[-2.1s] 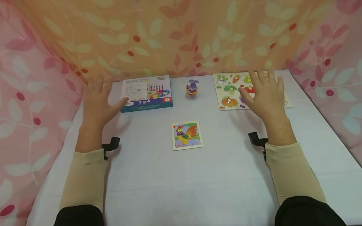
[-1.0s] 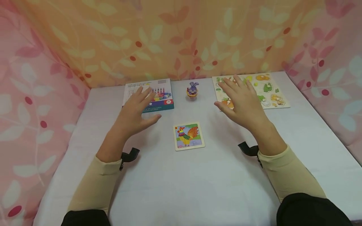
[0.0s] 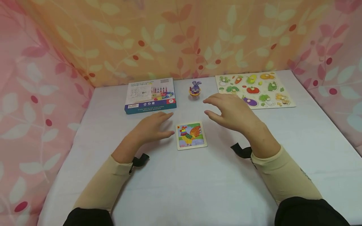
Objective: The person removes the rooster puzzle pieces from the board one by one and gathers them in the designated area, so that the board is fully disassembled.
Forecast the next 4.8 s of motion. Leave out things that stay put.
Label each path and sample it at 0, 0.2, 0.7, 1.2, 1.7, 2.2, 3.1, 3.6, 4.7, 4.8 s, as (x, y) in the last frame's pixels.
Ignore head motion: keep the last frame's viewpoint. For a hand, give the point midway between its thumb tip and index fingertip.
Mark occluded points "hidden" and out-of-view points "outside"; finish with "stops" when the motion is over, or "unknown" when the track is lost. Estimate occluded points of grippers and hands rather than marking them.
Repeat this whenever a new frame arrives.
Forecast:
left hand: (172, 124) (174, 129) (178, 138) stops
right hand: (204, 108) (199, 112) (185, 121) (183, 129) (182, 130) (182, 131) (182, 130) (181, 130) (180, 128) (181, 126)

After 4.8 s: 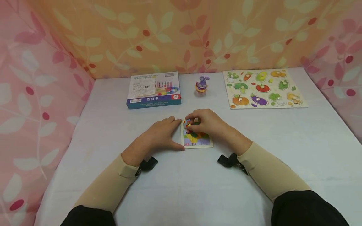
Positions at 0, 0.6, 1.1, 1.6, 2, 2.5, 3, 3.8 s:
rooster head puzzle piece: (188, 124) (189, 118) (201, 115) (216, 109) (219, 114) (217, 122) (216, 125) (216, 125)
right hand: (186, 124) (189, 118) (204, 115) (219, 108) (221, 114) (220, 122) (218, 124) (221, 117)

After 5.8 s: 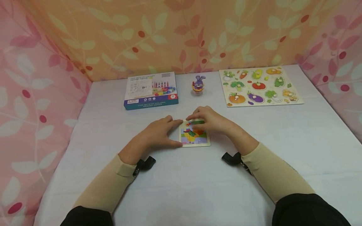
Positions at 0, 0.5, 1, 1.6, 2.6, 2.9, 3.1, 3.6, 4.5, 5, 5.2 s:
blue sky puzzle piece: (193, 124) (192, 126) (192, 125) (193, 125) (193, 124) (193, 124) (193, 124) (193, 124) (206, 111) (222, 110) (224, 113)
right hand: (189, 125) (190, 126) (190, 126) (192, 125) (193, 125) (192, 125) (192, 126) (192, 126) (207, 113) (223, 112) (225, 115)

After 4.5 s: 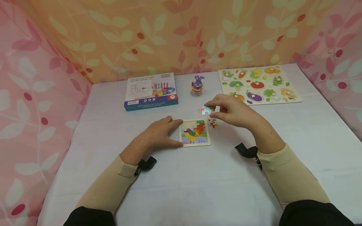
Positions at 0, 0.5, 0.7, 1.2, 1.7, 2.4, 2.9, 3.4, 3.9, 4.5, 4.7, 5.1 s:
blue sky puzzle piece: (206, 110) (222, 109) (224, 112) (221, 120) stops
right hand: (207, 112) (222, 111) (224, 114) (223, 120) (221, 122) (220, 122) (218, 114) (204, 117) (198, 125) (198, 129) stops

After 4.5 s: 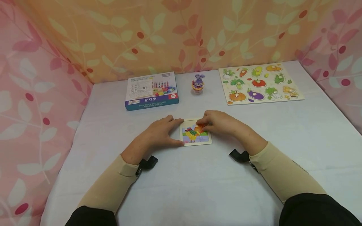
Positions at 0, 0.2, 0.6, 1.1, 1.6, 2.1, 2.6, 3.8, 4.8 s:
green and orange tail puzzle piece: (201, 125) (201, 125) (201, 125) (201, 122) (202, 123) (203, 119) (208, 115) (232, 106) (231, 118)
right hand: (199, 128) (199, 128) (199, 128) (199, 124) (200, 124) (202, 121) (208, 116) (233, 106) (233, 120)

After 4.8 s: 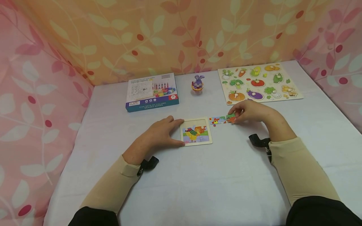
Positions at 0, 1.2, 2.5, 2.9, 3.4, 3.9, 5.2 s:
right hand: (232, 119) (229, 119) (207, 109) (195, 118) (188, 130) (189, 136) (189, 132)

